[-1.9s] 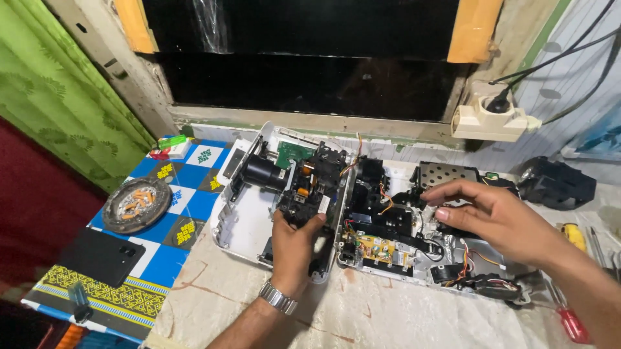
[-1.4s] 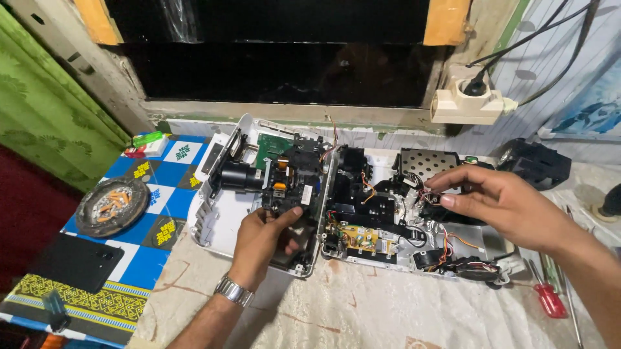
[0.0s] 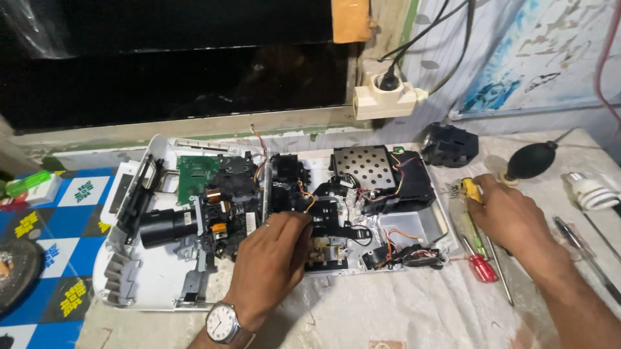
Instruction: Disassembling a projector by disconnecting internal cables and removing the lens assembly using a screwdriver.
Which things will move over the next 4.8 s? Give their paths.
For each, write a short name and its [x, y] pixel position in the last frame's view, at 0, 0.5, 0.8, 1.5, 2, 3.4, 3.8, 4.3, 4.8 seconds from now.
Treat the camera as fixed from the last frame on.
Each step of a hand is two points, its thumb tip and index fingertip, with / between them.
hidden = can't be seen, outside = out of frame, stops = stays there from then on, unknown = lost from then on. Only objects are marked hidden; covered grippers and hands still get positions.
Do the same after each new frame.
yellow-handled screwdriver: [472, 192] [474, 171] [448, 199] [452, 195] [565, 162] [478, 199] [460, 205] [485, 227] [521, 207]
left hand: [305, 245]/[306, 221] [277, 224]/[270, 209] [277, 226]/[272, 209] [289, 228]/[281, 213] [325, 256]/[328, 232] [375, 271]/[376, 249] [375, 270]/[375, 250] [377, 271]/[374, 252] [417, 259]/[408, 228]
right hand: [472, 202]/[479, 188] [477, 187]/[485, 161] [431, 218]/[445, 192] [438, 211]/[446, 188] [543, 180]/[532, 151] [503, 201]/[461, 214] [481, 204]/[454, 205] [498, 249]/[468, 274] [488, 180]/[456, 200]

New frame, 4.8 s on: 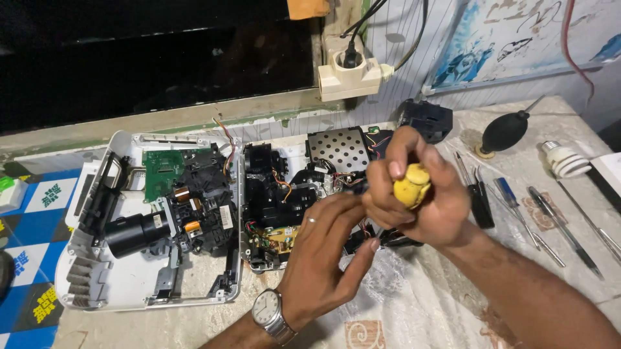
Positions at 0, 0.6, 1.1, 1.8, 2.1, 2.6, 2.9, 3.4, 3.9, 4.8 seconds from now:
yellow-handled screwdriver: [411, 187] [402, 199] [399, 191] [425, 204] [396, 187] [420, 156] [475, 113] [557, 43] [581, 37] [482, 136]
left hand: [374, 242]/[367, 211] [398, 231]/[385, 224] [386, 230]/[387, 221] [397, 239]/[389, 233] [397, 232]/[370, 226] [404, 242]/[390, 218] [394, 223]/[398, 205] [418, 167]/[432, 171] [427, 168]/[424, 168] [440, 207]/[427, 203]
right hand: [429, 158]/[402, 180] [401, 227]/[402, 165] [420, 192]/[395, 173] [393, 253]/[364, 177] [374, 237]/[356, 196] [402, 204]/[384, 149] [439, 179]/[437, 106] [501, 113]/[538, 31] [527, 87]/outside [453, 162]/[470, 113]

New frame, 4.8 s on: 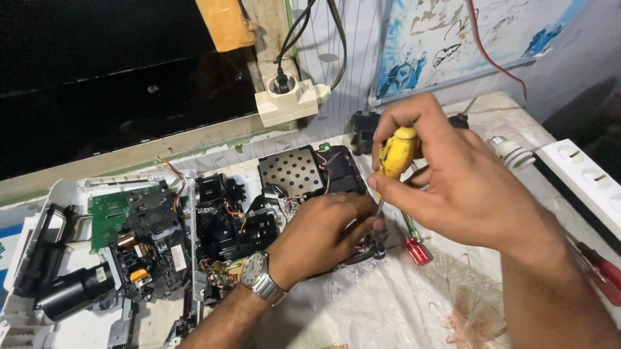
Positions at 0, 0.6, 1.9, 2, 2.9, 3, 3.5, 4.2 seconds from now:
yellow-handled screwdriver: [398, 155] [394, 174] [366, 194] [372, 192] [374, 191] [379, 188] [387, 184] [408, 174]
left hand: [381, 225]/[371, 220] [377, 232]/[366, 231] [365, 237]/[361, 236] [374, 233]/[372, 233] [386, 234]/[384, 228] [390, 237]/[375, 231] [389, 236]/[371, 228] [390, 232]/[386, 224]
right hand: [377, 182]/[383, 135] [373, 199]/[378, 176] [347, 218]/[310, 166] [360, 207]/[318, 163] [375, 212]/[351, 168] [369, 211]/[352, 174] [374, 209]/[355, 171] [401, 193]/[383, 139]

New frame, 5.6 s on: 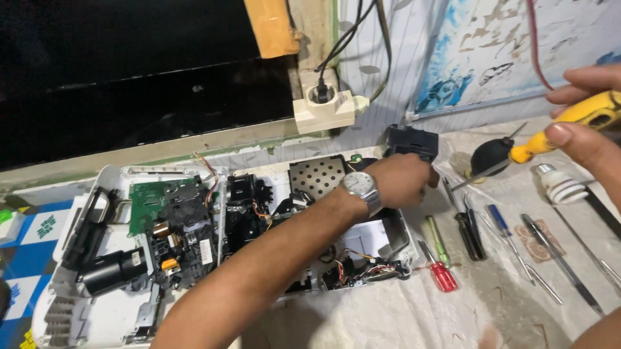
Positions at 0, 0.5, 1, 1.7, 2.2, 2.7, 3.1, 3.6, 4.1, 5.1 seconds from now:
yellow-handled screwdriver: [572, 123] [397, 220] [513, 257] [518, 256] [493, 257] [525, 255] [522, 257] [409, 233] [529, 259] [401, 241]
black fan assembly with colored wires: [363, 273] [363, 273] [356, 268] [355, 268] [344, 271] [351, 261] [347, 268] [368, 286] [350, 271] [361, 264]
left hand: [414, 191]/[432, 187] [317, 270]/[321, 260] [332, 284]/[324, 274] [327, 295]/[324, 279] [329, 294]/[324, 275] [332, 293]/[324, 277] [334, 287]/[333, 266] [328, 293]/[342, 273] [321, 269]/[329, 248] [385, 297]/[343, 220]
right hand: [549, 122]/[569, 74] [396, 277]/[389, 254] [389, 282]/[372, 258] [385, 280]/[376, 261] [366, 282]/[356, 257] [367, 269]/[370, 247] [367, 277]/[368, 255] [411, 266]/[389, 243] [387, 305]/[378, 265] [382, 262]/[380, 250]

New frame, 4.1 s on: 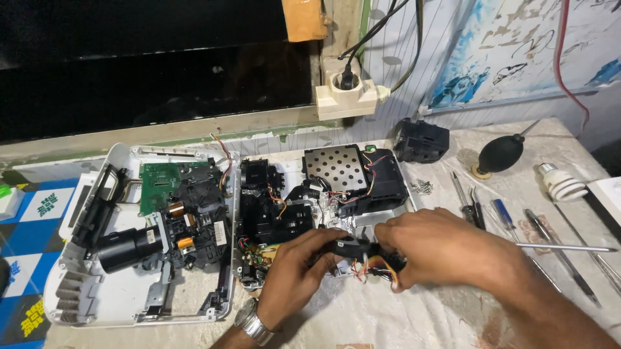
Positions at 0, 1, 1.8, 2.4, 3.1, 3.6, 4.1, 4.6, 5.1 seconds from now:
yellow-handled screwdriver: [543, 246] [422, 226] [485, 240] [481, 240] [447, 231] [422, 224] [420, 222] [428, 216] [431, 207]
black fan assembly with colored wires: [366, 256] [376, 250] [376, 247] stops
left hand: [339, 253]/[346, 233] [401, 282]/[359, 207] [407, 280]/[359, 210] [407, 276]/[358, 211] [406, 270]/[356, 211] stops
right hand: [402, 290]/[393, 252] [404, 246]/[400, 236] [508, 236]/[482, 233] [504, 233]/[478, 233] [454, 234]/[444, 245] [441, 211]/[414, 215] [406, 238]/[401, 207] [449, 204]/[403, 201] [430, 213]/[426, 174]

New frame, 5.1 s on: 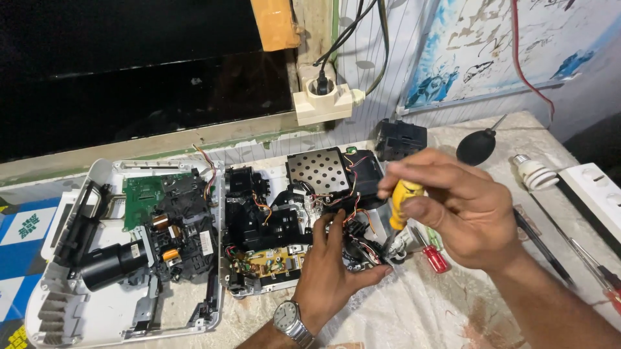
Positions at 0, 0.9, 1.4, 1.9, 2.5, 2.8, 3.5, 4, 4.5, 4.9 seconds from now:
yellow-handled screwdriver: [404, 202] [424, 204] [535, 139] [499, 149] [507, 109] [442, 175] [468, 200] stops
left hand: [388, 268]/[340, 211] [389, 269]/[340, 210] [391, 268]/[339, 208] [388, 269]/[340, 209] [388, 270]/[338, 211] [388, 275]/[341, 211] [387, 282]/[344, 211] [387, 281]/[344, 218] [388, 284]/[350, 222] [391, 284]/[349, 220]
right hand: [403, 207]/[397, 171] [407, 244]/[383, 225] [470, 164]/[480, 148] [455, 166]/[459, 157] [472, 153]/[486, 139] [458, 203]/[458, 190] [469, 225]/[475, 211] [385, 265]/[387, 256] [388, 264]/[383, 254] [384, 267]/[388, 256]

